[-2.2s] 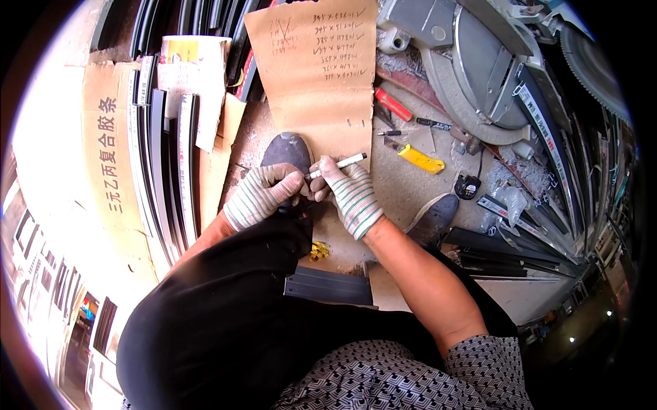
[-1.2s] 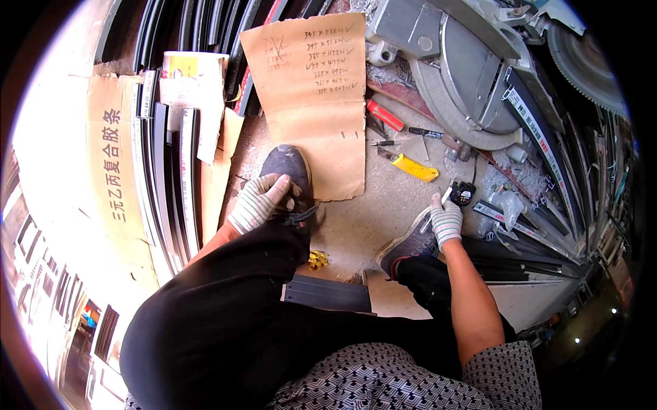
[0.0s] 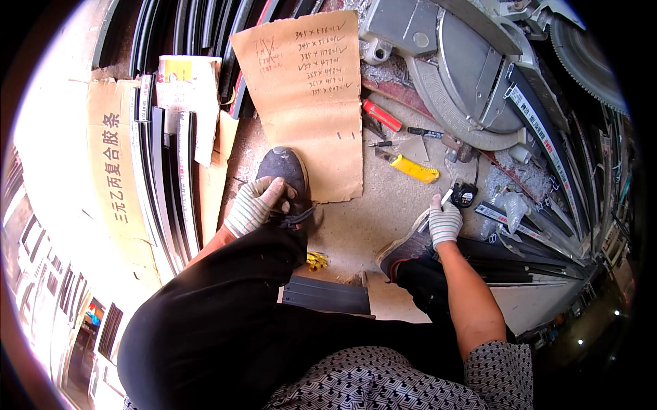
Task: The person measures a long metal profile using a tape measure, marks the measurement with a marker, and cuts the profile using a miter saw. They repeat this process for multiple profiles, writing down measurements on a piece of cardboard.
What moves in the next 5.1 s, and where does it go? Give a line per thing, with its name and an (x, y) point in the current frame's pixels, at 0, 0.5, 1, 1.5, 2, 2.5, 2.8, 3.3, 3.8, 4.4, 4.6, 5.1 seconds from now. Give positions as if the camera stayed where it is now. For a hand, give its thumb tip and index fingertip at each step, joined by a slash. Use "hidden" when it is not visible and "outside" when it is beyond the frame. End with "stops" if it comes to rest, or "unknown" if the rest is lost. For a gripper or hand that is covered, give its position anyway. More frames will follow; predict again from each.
white marker pen: (442, 202) (442, 202) (443, 202) (444, 201) (444, 201) (443, 202) (443, 202) (443, 202) (441, 200) (423, 187) stops
right hand: (434, 194)/(436, 208) (436, 194)/(436, 209) (435, 194)/(436, 209) (435, 194)/(435, 208) (435, 194)/(436, 208) (435, 194)/(435, 208) (435, 194)/(436, 208) (435, 194)/(436, 208) (433, 193)/(435, 204) (424, 183)/(421, 191) (444, 192)/(440, 197) (533, 182)/(541, 177)

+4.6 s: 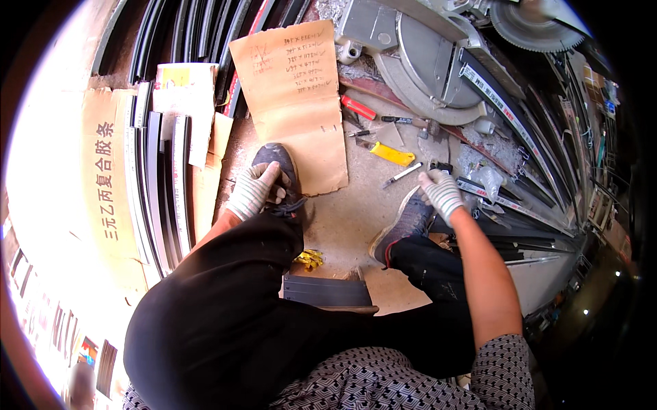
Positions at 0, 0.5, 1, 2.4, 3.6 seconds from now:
long metal profile with printed white film: (511, 116) (511, 116) (511, 129) (471, 151) (449, 150)
left hand: (276, 163)/(283, 181) (277, 166)/(279, 181) (259, 131)/(258, 138) (360, 99)/(372, 118) (352, 114)/(368, 132)
right hand: (421, 174)/(418, 180) (501, 151)/(507, 146) (498, 130)/(507, 104) (466, 162)/(473, 137) (455, 166)/(460, 131)

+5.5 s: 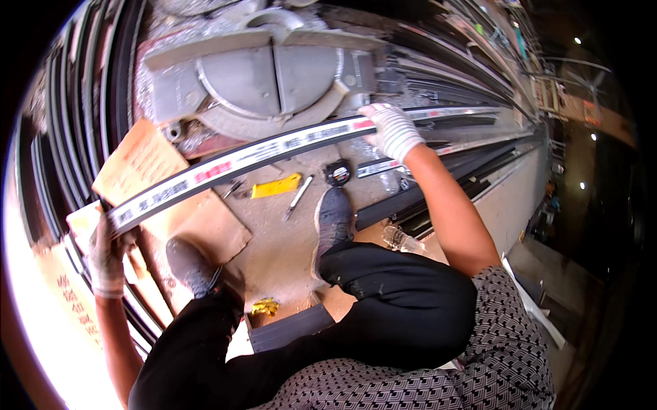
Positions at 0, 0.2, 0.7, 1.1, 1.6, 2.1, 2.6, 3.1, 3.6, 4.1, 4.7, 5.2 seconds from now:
long metal profile with printed white film: (334, 131) (346, 124) (342, 109) (278, 99) (251, 85) (239, 87) (236, 89) (226, 91) (236, 89) (258, 84) (239, 86) (216, 93)
left hand: (98, 221)/(117, 221) (81, 231)/(93, 222) (54, 218)/(63, 214) (38, 205)/(48, 208) (40, 178)/(49, 186) (49, 171)/(59, 179) (51, 166)/(61, 174) (53, 166)/(56, 176) (73, 157)/(65, 144) (137, 152)/(134, 114) (140, 149)/(134, 113) (143, 149)/(136, 114)
right hand: (366, 134)/(362, 110) (369, 128)/(366, 108) (350, 118)/(350, 96) (322, 107)/(322, 81) (318, 93)/(318, 66) (299, 91)/(301, 65) (287, 94)/(283, 68) (289, 93)/(285, 68) (289, 94)/(284, 69) (280, 92)/(280, 68) (346, 180)/(340, 153) (344, 187)/(336, 160)

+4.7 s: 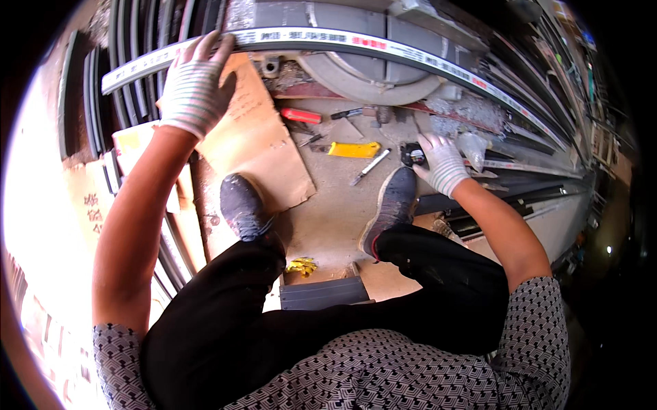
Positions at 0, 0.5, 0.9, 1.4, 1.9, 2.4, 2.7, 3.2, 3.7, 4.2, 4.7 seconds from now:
long metal profile with printed white film: (354, 41) (335, 39) (347, 41) (301, 37) (265, 41) (262, 42) (262, 42) (255, 46) (215, 54) (229, 51) (228, 51)
black tape measure with green blade: (412, 154) (410, 157) (408, 159) (319, 42) (271, 22) (264, 27) (264, 28) (263, 30) (258, 32) (256, 34) (252, 36)
left hand: (226, 72)/(232, 33) (231, 72)/(234, 34) (235, 71)/(232, 35) (236, 62)/(234, 40) (229, 38)/(228, 33) (248, 20)/(256, 31) (246, 19)/(253, 34) (228, 21)/(227, 36) (106, 71)/(112, 76) (105, 77)/(109, 84) (106, 82)/(111, 83)
right hand: (419, 164)/(421, 137) (413, 170)/(413, 142) (409, 174)/(406, 151) (332, 35)/(308, 41) (276, 6)/(266, 18) (265, 14)/(254, 25) (266, 18)/(254, 25) (263, 21)/(255, 28) (257, 26)/(255, 34) (252, 29)/(255, 35) (248, 32)/(252, 34)

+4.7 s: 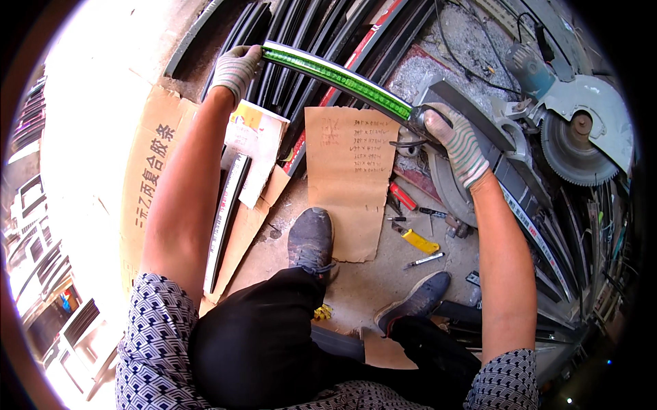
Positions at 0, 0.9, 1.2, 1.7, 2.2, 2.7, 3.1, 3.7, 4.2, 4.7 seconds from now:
long metal profile with printed white film: (395, 116) (397, 116) (397, 114) (402, 119) (415, 121) (459, 149) (465, 156) (466, 154) (473, 160) (475, 163)
black tape measure with green blade: (423, 121) (424, 121) (423, 121) (429, 124) (433, 131) (484, 175) (491, 186) (496, 189) (502, 194) (501, 194)
left hand: (262, 44)/(262, 49) (363, 106)/(371, 80) (362, 106)/(373, 84) (362, 104)/(371, 85) (361, 100)/(373, 80) (357, 98)/(371, 78) (354, 97)/(369, 78) stops
right hand: (424, 116)/(417, 115) (425, 116)/(418, 116) (424, 116)/(418, 116) (429, 119)/(423, 117) (431, 131)/(431, 125) (482, 175)/(482, 169) (490, 186)/(492, 178) (490, 189)/(494, 182) (494, 190)/(502, 192) (494, 187)/(504, 193)

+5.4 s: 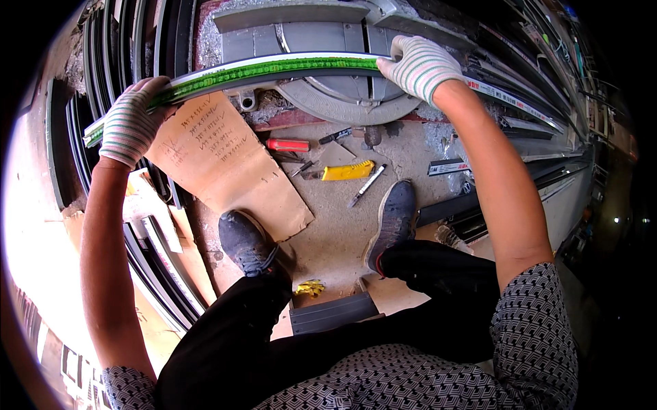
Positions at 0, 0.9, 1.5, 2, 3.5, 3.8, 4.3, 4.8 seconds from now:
white marker pen: (368, 184) (368, 184) (368, 184) (368, 184) (368, 184) (368, 184) (363, 181) (418, 137)
long metal profile with printed white film: (331, 57) (335, 58) (342, 57) (347, 57) (371, 62) stops
black tape measure with green blade: (395, 64) hidden hidden hidden (399, 95) stops
left hand: (168, 108)/(166, 80) (167, 106)/(167, 80) (170, 104)/(168, 73) (317, 108)/(332, 65) (356, 101)/(353, 58) stops
right hand: (384, 61)/(399, 56) (380, 62)/(395, 57) (376, 62)/(389, 57) (376, 61)/(389, 57) (444, 89)/(446, 90) (378, 168)/(384, 170) (360, 176)/(368, 181) (417, 130)/(413, 136)

